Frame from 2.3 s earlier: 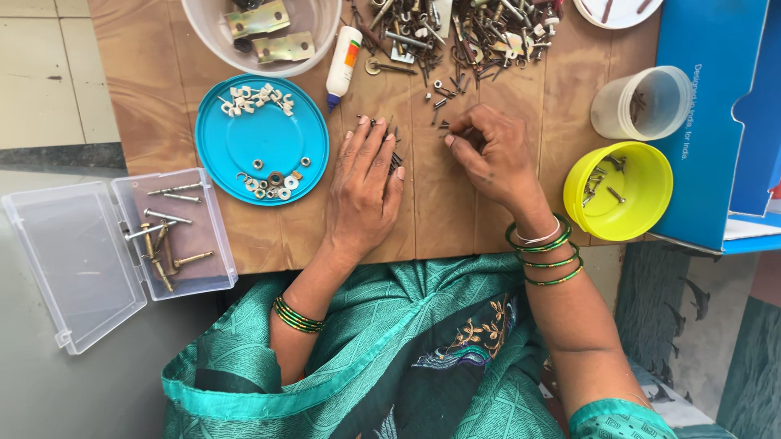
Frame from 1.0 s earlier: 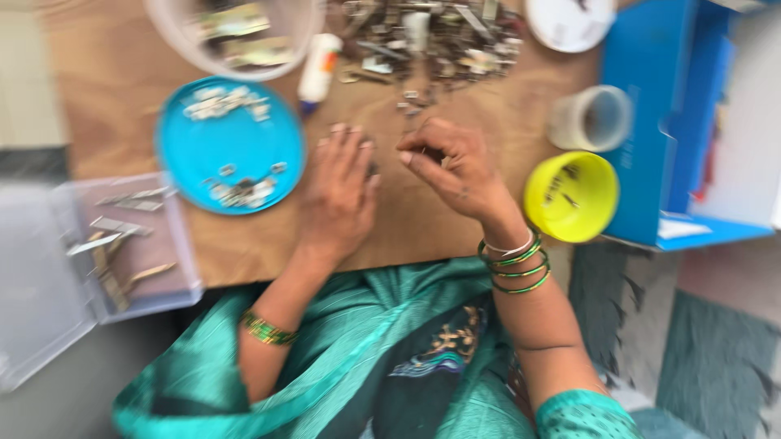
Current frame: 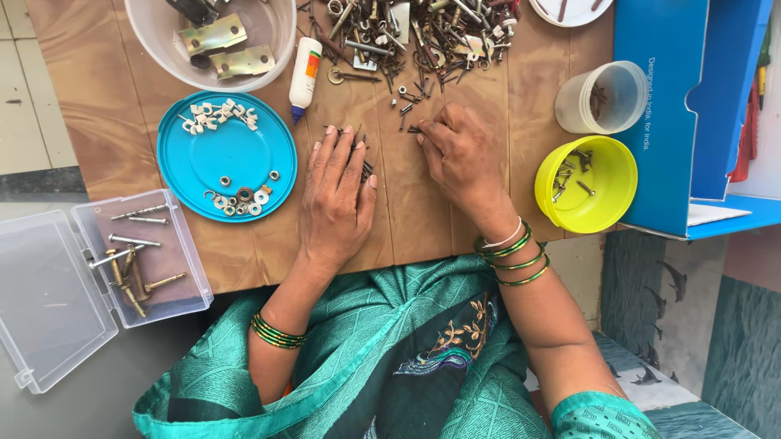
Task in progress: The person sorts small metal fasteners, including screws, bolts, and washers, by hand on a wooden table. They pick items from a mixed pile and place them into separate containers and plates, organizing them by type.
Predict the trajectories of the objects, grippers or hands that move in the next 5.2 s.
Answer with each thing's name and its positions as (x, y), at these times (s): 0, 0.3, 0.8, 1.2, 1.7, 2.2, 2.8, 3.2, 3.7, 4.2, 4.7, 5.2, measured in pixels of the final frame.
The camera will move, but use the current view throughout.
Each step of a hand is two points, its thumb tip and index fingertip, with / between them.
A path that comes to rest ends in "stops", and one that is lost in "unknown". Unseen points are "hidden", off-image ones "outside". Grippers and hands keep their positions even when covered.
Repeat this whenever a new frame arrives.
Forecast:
right hand: (421, 137)/(418, 129) (404, 136)/(409, 135) (385, 143)/(391, 139) (384, 136)/(381, 129) (417, 134)/(402, 119) (389, 135)/(391, 136) (404, 128)/(401, 122) (415, 125)/(411, 121) (394, 133)/(395, 133) (371, 146)/(373, 141) (410, 129)/(406, 115) (403, 124)/(396, 101)

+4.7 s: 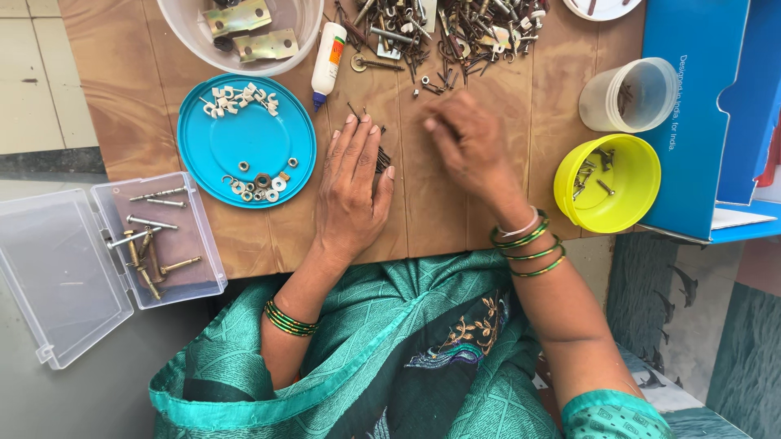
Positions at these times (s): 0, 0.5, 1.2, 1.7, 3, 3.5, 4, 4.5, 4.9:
silver hex nut: (425, 80) (425, 80) (425, 80) (425, 80) (429, 89) (363, 127) (292, 169) stops
right hand: (428, 121)/(425, 107) (420, 116)/(414, 93) (424, 125)/(431, 122) (334, 148)/(336, 133) (428, 92)/(439, 88) (399, 109)/(400, 102) (338, 147)/(335, 135) (462, 110)/(463, 99) (447, 115)/(448, 82)

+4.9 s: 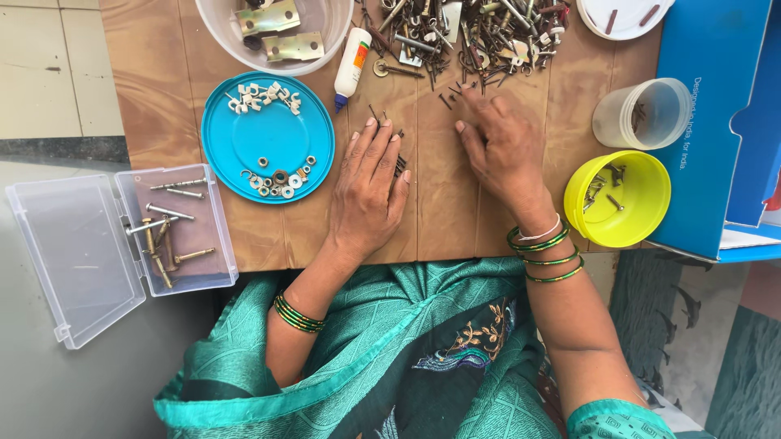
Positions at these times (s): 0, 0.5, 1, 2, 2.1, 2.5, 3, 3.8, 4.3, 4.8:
small dark nail: (445, 101) (441, 105) (404, 137) (404, 137) (404, 137) (404, 137) hidden hidden hidden hidden
small thin nail: hidden hidden hidden (451, 95) (451, 95) (451, 95) (451, 95) (449, 98) (413, 130) hidden
right hand: (461, 124)/(463, 92) (439, 133)/(435, 111) (441, 126)/(450, 99) (429, 136)/(432, 106) (441, 127)/(450, 93) (434, 134)/(442, 103) (408, 159)/(399, 134) (445, 132)/(455, 100) (419, 161)/(418, 135) (413, 168)/(405, 146)

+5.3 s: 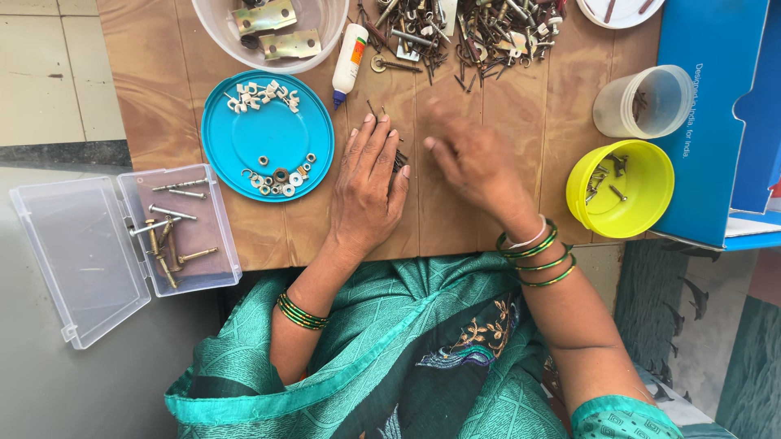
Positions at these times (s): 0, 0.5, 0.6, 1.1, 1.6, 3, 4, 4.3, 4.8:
small rusty nail: (460, 83) (460, 82) (457, 88) (419, 117) (407, 125) hidden hidden hidden hidden
right hand: (430, 143)/(431, 104) (451, 125)/(466, 86) (451, 128)/(463, 92) (420, 155)/(425, 119) (413, 161)/(414, 129) (449, 134)/(456, 100) (410, 166)/(403, 135) (438, 132)/(437, 99) (464, 102)/(462, 81)

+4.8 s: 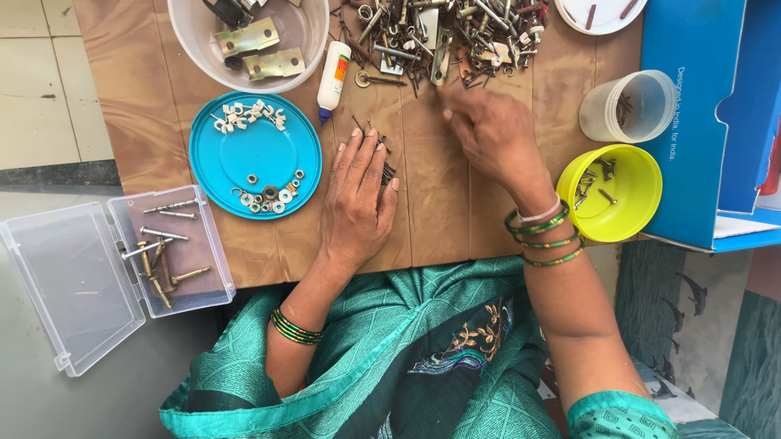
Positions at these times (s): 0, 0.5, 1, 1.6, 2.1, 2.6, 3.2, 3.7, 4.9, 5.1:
brass-coloured metal bracket: (441, 65) (441, 65) (441, 65) (441, 65) (443, 60) (446, 127) (448, 133) (454, 133) (450, 127) (426, 101)
right hand: (450, 112)/(447, 92) (416, 138)/(408, 120) (409, 146)/(419, 138) (522, 59)/(527, 48) (457, 79)/(445, 55) (474, 142)/(459, 127) (439, 154)/(450, 100) (444, 146)/(453, 107) (469, 122)/(464, 113) (413, 93)/(407, 81)

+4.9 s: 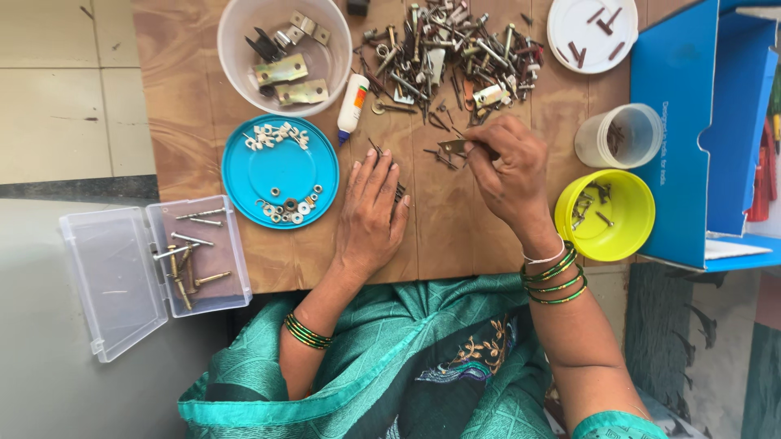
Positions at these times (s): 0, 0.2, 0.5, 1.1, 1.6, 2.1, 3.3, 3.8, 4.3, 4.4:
brass-coloured metal bracket: (454, 148) (432, 124) (397, 86) (285, 93) stops
long rusty nail: hidden hidden hidden (461, 153) (452, 157) (605, 119) hidden hidden hidden hidden
right hand: (471, 142)/(466, 135) (420, 116)/(414, 106) (420, 105)/(412, 93) (464, 168)/(463, 158) (458, 165)/(461, 163) (594, 142)/(597, 142) (534, 150)/(529, 145) (538, 143)/(536, 140) (625, 133)/(625, 131) (624, 130)/(623, 128)

